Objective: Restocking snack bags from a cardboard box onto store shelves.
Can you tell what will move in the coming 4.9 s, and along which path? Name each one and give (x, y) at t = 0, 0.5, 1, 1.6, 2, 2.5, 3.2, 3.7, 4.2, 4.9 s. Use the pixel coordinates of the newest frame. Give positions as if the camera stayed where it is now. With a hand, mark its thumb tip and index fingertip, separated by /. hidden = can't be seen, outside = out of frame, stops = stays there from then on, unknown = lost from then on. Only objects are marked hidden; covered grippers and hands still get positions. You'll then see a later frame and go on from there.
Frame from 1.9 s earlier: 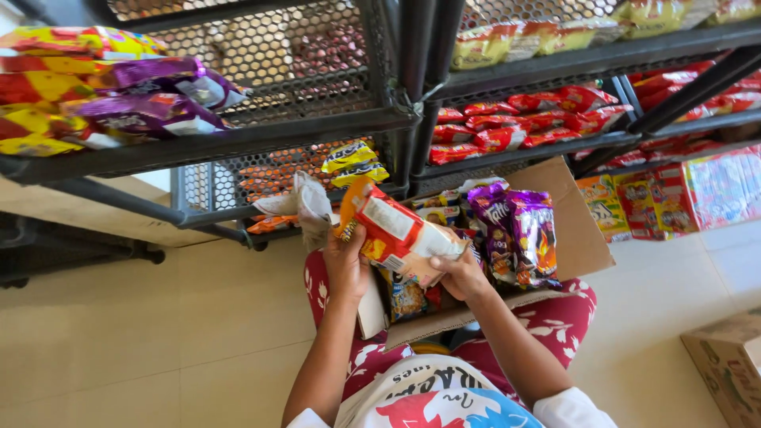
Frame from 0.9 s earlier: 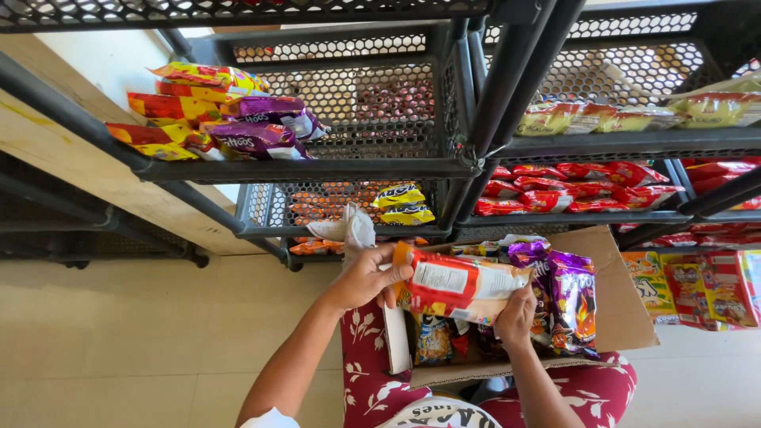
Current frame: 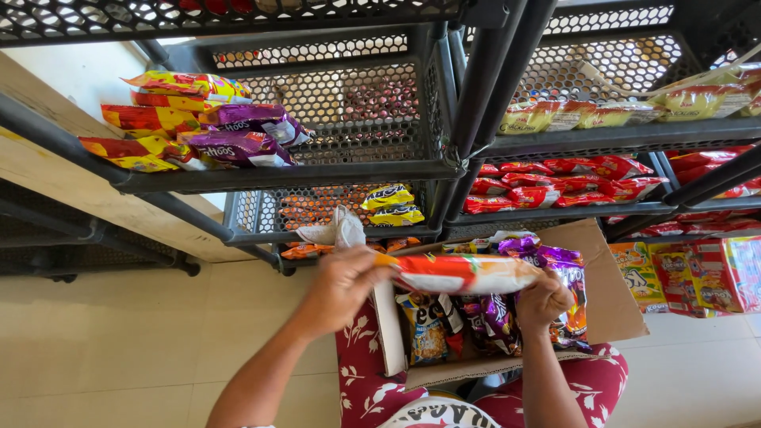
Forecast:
orange, red and white snack bag: (458, 273) (297, 97) (236, 73) (224, 50) (219, 48) (215, 44) hidden hidden hidden hidden
left hand: (385, 271)/(387, 266) (217, 147)/(219, 130) (181, 39)/(181, 36) (195, 43)/(181, 34) (207, 42)/(191, 30) (221, 59)/(204, 42) (413, 331)/(415, 314) (404, 325)/(404, 300) (422, 331)/(419, 305) (426, 337)/(421, 315)
right hand: (555, 282)/(534, 291) (428, 235)/(438, 218) (386, 227)/(399, 181) (386, 227)/(396, 181) (387, 228)/(396, 182) (388, 228)/(396, 181) (456, 359)/(460, 335) (453, 361)/(462, 340) (456, 365)/(464, 341) (455, 359)/(465, 340)

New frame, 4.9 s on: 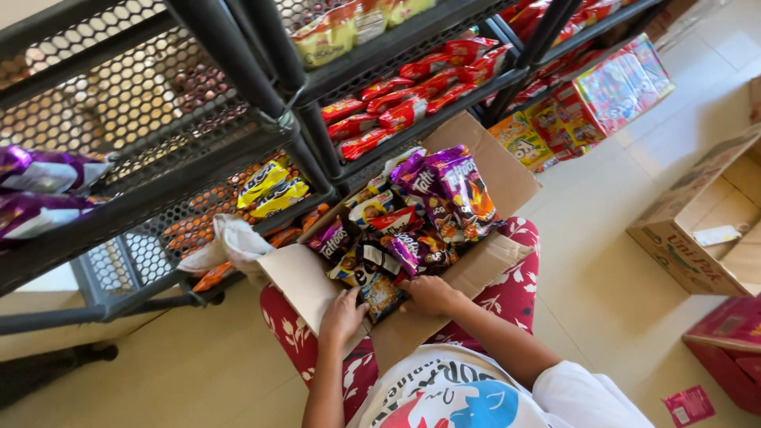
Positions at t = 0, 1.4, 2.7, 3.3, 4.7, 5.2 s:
red and black snack bag: (380, 259) (380, 259) (380, 259) hidden (295, 281) (315, 280)
left hand: (368, 306)/(356, 286) (367, 307)/(357, 294) (367, 308)/(357, 295) (363, 307)/(354, 302) (239, 301)/(197, 284) (241, 293)/(247, 290)
right hand: (402, 310)/(404, 287) (398, 315)/(400, 290) (346, 282)/(338, 253) (368, 271)/(359, 247) (345, 299)/(333, 268) (371, 231)/(369, 235)

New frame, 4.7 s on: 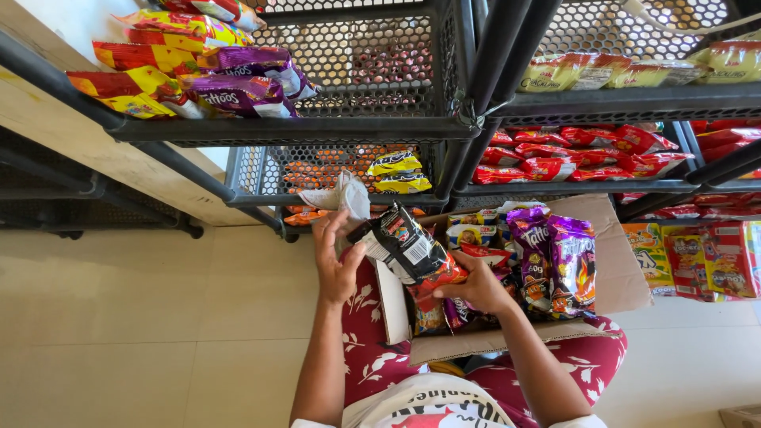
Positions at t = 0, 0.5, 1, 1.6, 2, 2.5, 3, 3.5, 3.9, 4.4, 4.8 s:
red and black snack bag: (410, 253) (417, 263) (445, 279) (446, 267) (440, 273) (396, 253) (375, 250) (405, 263) (424, 261) (454, 273) (444, 260)
left hand: (365, 242)/(341, 211) (359, 238)/(362, 239) (367, 246)/(370, 251) (427, 306)/(424, 301) (462, 316)/(423, 261) (359, 258)/(368, 249) (323, 261)/(333, 249) (357, 257)/(360, 254) (371, 254)/(375, 257) (413, 285)/(434, 258) (400, 251)/(413, 241)
right hand: (434, 293)/(433, 262) (481, 250)/(476, 253) (531, 238)/(521, 251) (433, 252)/(448, 245) (434, 237)/(440, 247) (462, 226)/(464, 219) (443, 230)/(431, 236) (462, 229)/(451, 232) (489, 223)/(484, 238) (463, 258)/(448, 247) (464, 262)/(447, 260)

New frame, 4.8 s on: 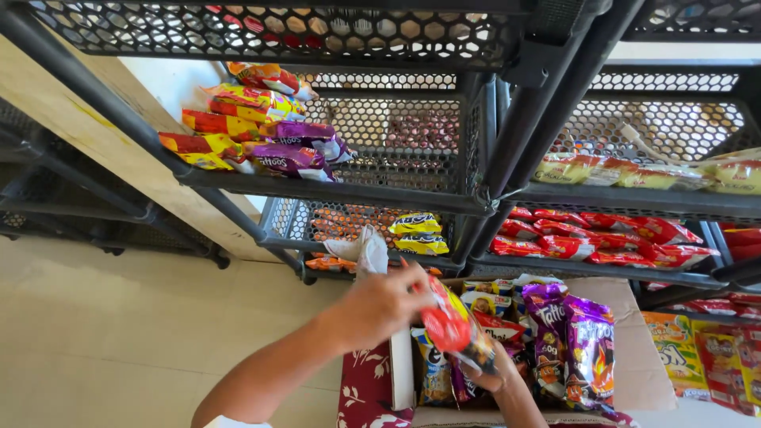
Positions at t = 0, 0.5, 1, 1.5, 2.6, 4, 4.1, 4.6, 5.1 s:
red and black snack bag: (454, 323) (414, 123) (336, 106) (326, 113) (309, 101) stops
blue and white 'ec' snack bag: (434, 367) (434, 367) (434, 367) (434, 367) (434, 367) (401, 318) (401, 312) (407, 316) (406, 319)
left hand: (412, 310)/(425, 302) (357, 98)/(355, 98) (326, 80)/(321, 67) (308, 98)/(298, 83) (412, 363)/(409, 333) (411, 326)/(392, 296) (405, 318)/(383, 291) (360, 289)/(355, 282) (347, 307)/(359, 305)
right hand: (474, 328)/(458, 323) (482, 332)/(469, 342) (491, 337)/(478, 347) (494, 337)/(482, 347) (425, 324)/(428, 309) (472, 332)/(448, 305) (453, 338)/(428, 314) (450, 327)/(437, 317) (474, 305)/(461, 309)

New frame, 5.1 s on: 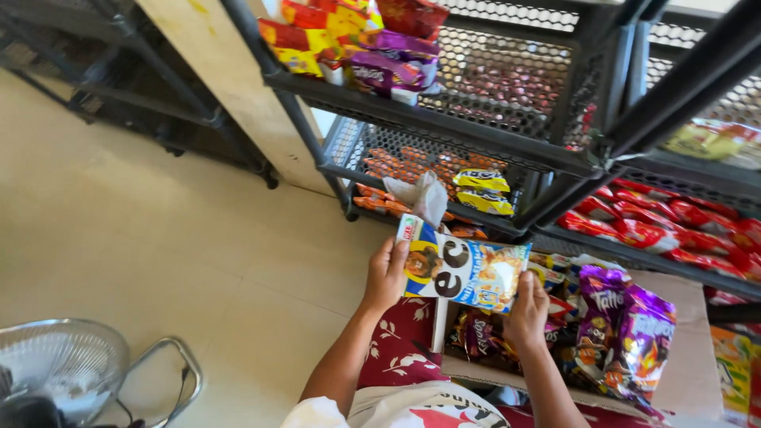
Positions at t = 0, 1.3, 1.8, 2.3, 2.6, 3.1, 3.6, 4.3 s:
blue and white 'ec' snack bag: (461, 269) (474, 280) (475, 283) (477, 290) (478, 294) (420, 309) (429, 260) (454, 146)
left hand: (406, 244)/(416, 245) (430, 270)/(432, 261) (426, 314)/(453, 297) (437, 318)/(446, 308) (436, 320)/(448, 313) (424, 311)/(429, 304) (409, 274)/(411, 263) (419, 178)/(427, 156)
right hand: (528, 274)/(513, 274) (521, 271)/(494, 271) (520, 270)/(486, 283) (505, 273)/(480, 287) (502, 277)/(493, 275) (508, 281)/(523, 291) (501, 291)/(513, 290) (504, 301)/(516, 297)

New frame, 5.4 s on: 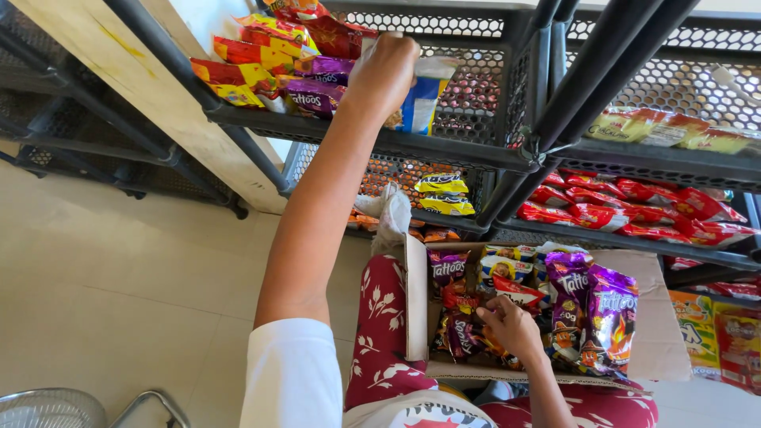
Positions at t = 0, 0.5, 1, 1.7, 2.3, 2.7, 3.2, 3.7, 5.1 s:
blue and white 'ec' snack bag: (410, 95) (401, 97) (400, 100) (403, 100) (383, 99) stops
blue and white 'ec' snack bag: (504, 271) (504, 271) (504, 271) (504, 271) (504, 271) (498, 283) (481, 280) (447, 250) (468, 301)
left hand: (410, 73)/(407, 69) (390, 80)/(392, 84) (381, 78)/(388, 78) (381, 85)/(399, 49) (430, 297)/(435, 273) (440, 311)/(442, 289) (473, 303)/(463, 245) (432, 252)/(427, 234) (432, 290)/(456, 284)
right hand: (479, 311)/(492, 308) (479, 312)/(492, 308) (481, 312)/(493, 308) (491, 312)/(503, 307) (515, 290)/(515, 273) (516, 282)/(515, 277) (514, 269)/(513, 268) (477, 305)/(478, 285) (511, 284)/(502, 285)

